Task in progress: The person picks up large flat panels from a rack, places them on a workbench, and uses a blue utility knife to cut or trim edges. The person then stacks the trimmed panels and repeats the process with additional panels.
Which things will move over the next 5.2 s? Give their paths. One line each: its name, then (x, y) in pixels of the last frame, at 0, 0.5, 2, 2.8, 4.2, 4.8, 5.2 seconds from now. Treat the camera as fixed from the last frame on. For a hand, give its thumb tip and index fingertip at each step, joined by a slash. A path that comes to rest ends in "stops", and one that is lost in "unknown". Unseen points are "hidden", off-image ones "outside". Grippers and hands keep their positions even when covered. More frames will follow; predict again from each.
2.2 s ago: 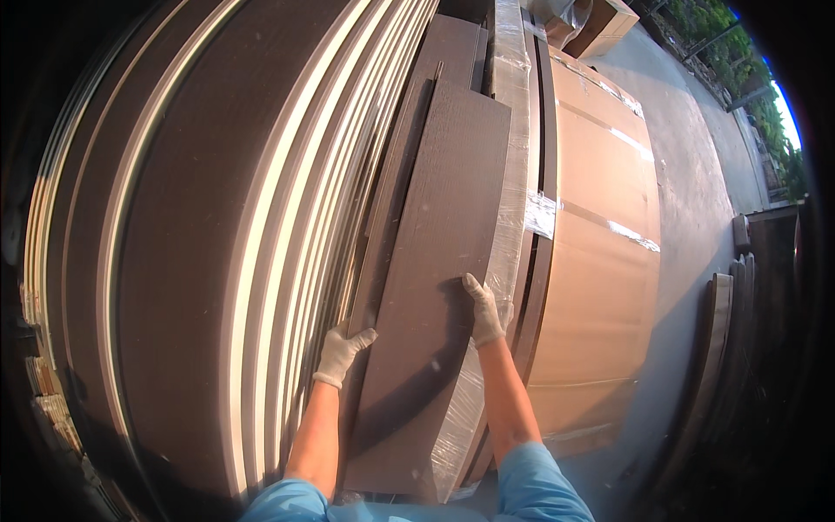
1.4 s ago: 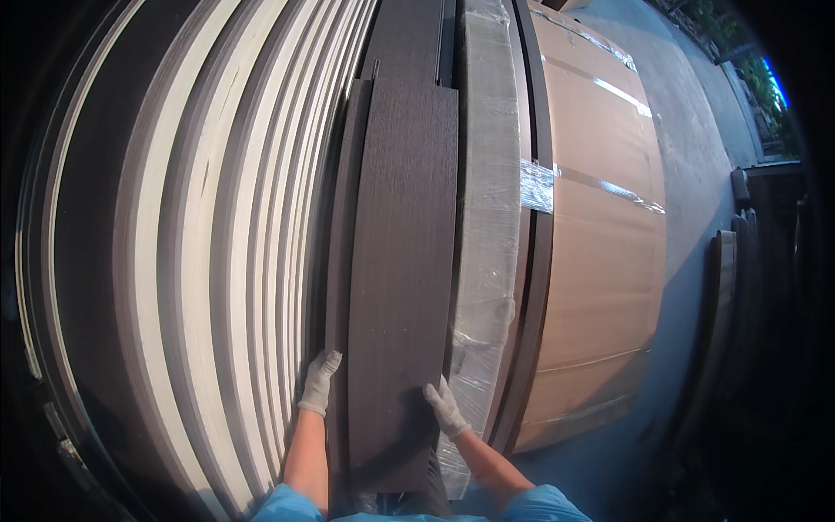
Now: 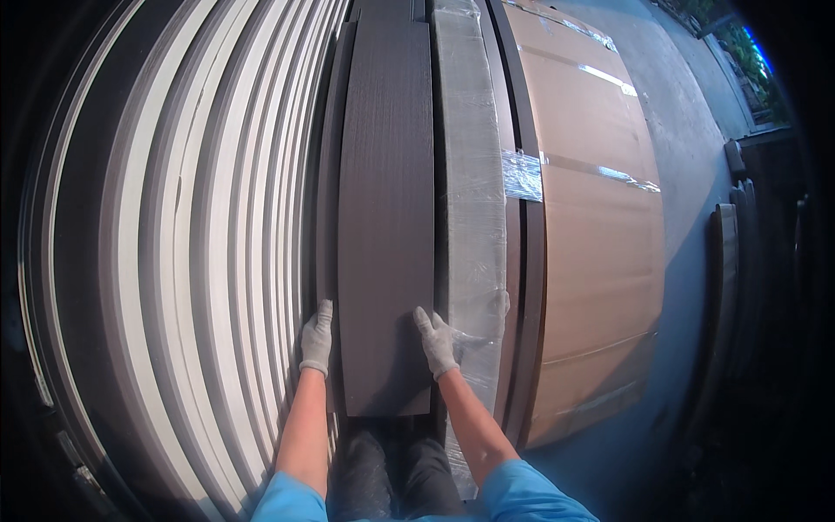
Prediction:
stack of dark brown panels: (385, 209) (385, 189) (375, 109) (376, 121) (310, 307) (310, 307) hidden
left hand: (328, 304)/(324, 307) (337, 380)/(358, 379) (324, 180)/(332, 188) (350, 184)/(355, 187) (373, 520)/(367, 503) outside/(375, 514) outside
right hand: (416, 310)/(421, 316) (429, 372)/(422, 371) (410, 189)/(400, 200) (394, 193)/(408, 204) (410, 511)/(401, 490) (364, 494)/(355, 473) (350, 486)/(340, 466)

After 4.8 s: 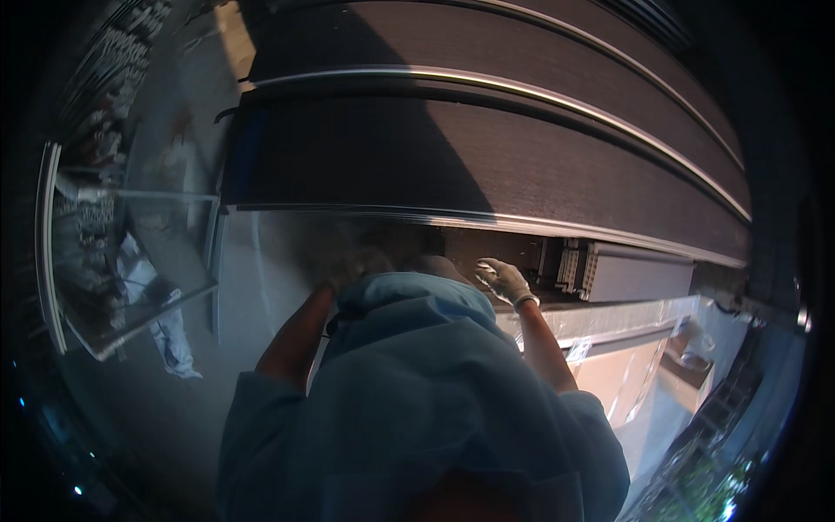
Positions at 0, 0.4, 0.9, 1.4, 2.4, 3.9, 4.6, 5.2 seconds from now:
stack of dark brown panels: (48, 248) (48, 248) (48, 248) (48, 248) (35, 250) (79, 268) (89, 243) (94, 224)
left hand: (370, 270)/(374, 261) (285, 265)/(271, 263) (231, 283)/(234, 282) (156, 292)/(160, 291) (73, 368)/(80, 369) (86, 379)/(100, 382) (66, 287)/(62, 283) (90, 366)/(83, 364)
right hand: (476, 271)/(480, 261) (467, 256)/(471, 245) (262, 261)/(263, 255) (145, 215)/(145, 211) (62, 128)/(69, 117) (81, 108)/(94, 100) (69, 234)/(73, 221) (120, 71)/(130, 60)

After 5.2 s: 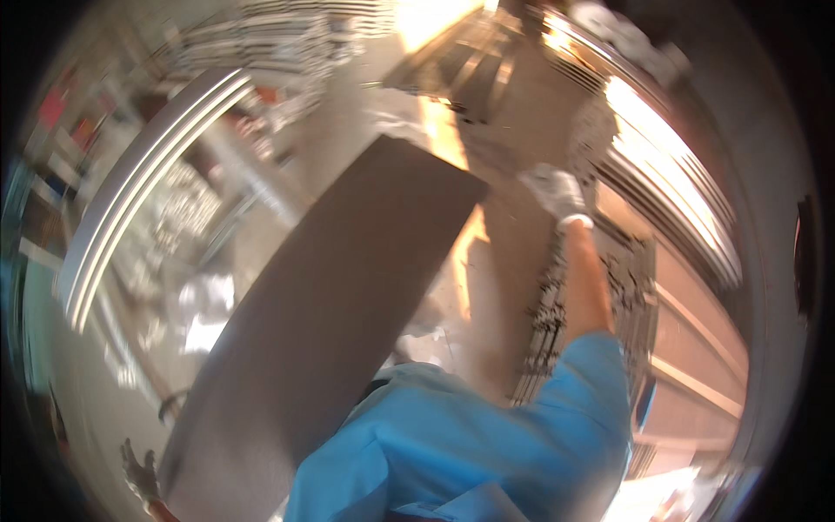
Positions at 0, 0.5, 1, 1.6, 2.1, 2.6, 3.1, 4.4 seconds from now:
blue utility knife: (645, 405) (645, 405) (645, 393) (653, 309) (518, 160) (260, 97) (358, 110) (396, 117)
long black flexible strip: (170, 402) hidden hidden (255, 228) (197, 284) (138, 175) (300, 169) (305, 211)
left hand: (144, 452)/(126, 437) (240, 299)/(239, 278) (160, 301)/(165, 292) (198, 230)/(197, 212) (163, 253)/(157, 225) (86, 299)/(72, 279) (243, 276)/(228, 255) (365, 173)/(357, 166)
right hand: (522, 180)/(527, 175) (629, 307)/(633, 310) (640, 402)/(640, 410) (642, 316)/(642, 295) (468, 175)/(473, 150) (255, 125)/(268, 105) (373, 129)/(370, 113) (399, 140)/(399, 142)

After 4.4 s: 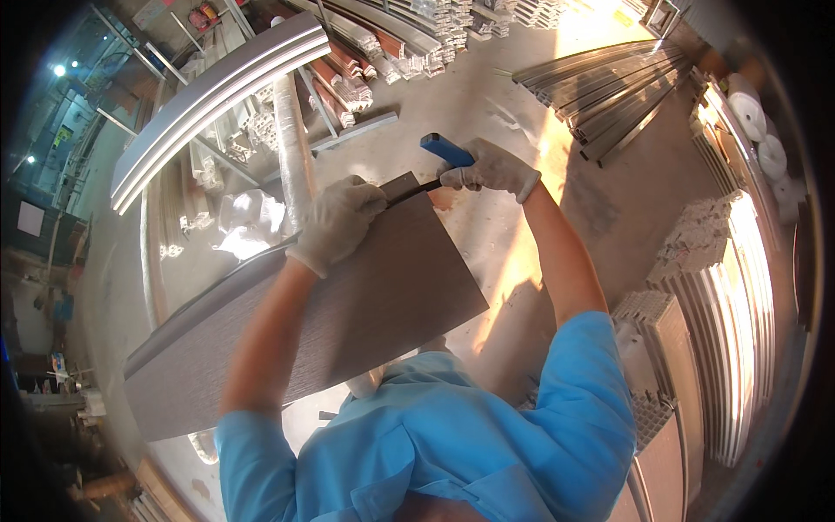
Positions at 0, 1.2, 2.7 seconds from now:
blue utility knife: (450, 153) (464, 174) (460, 141)
long black flexible strip: (267, 253) (302, 243) (290, 238)
left hand: (381, 208)/(379, 195) (435, 253)/(409, 202) (407, 225)/(406, 201)
right hand: (441, 182)/(447, 181) (448, 201)/(446, 202) (466, 155)/(450, 158)

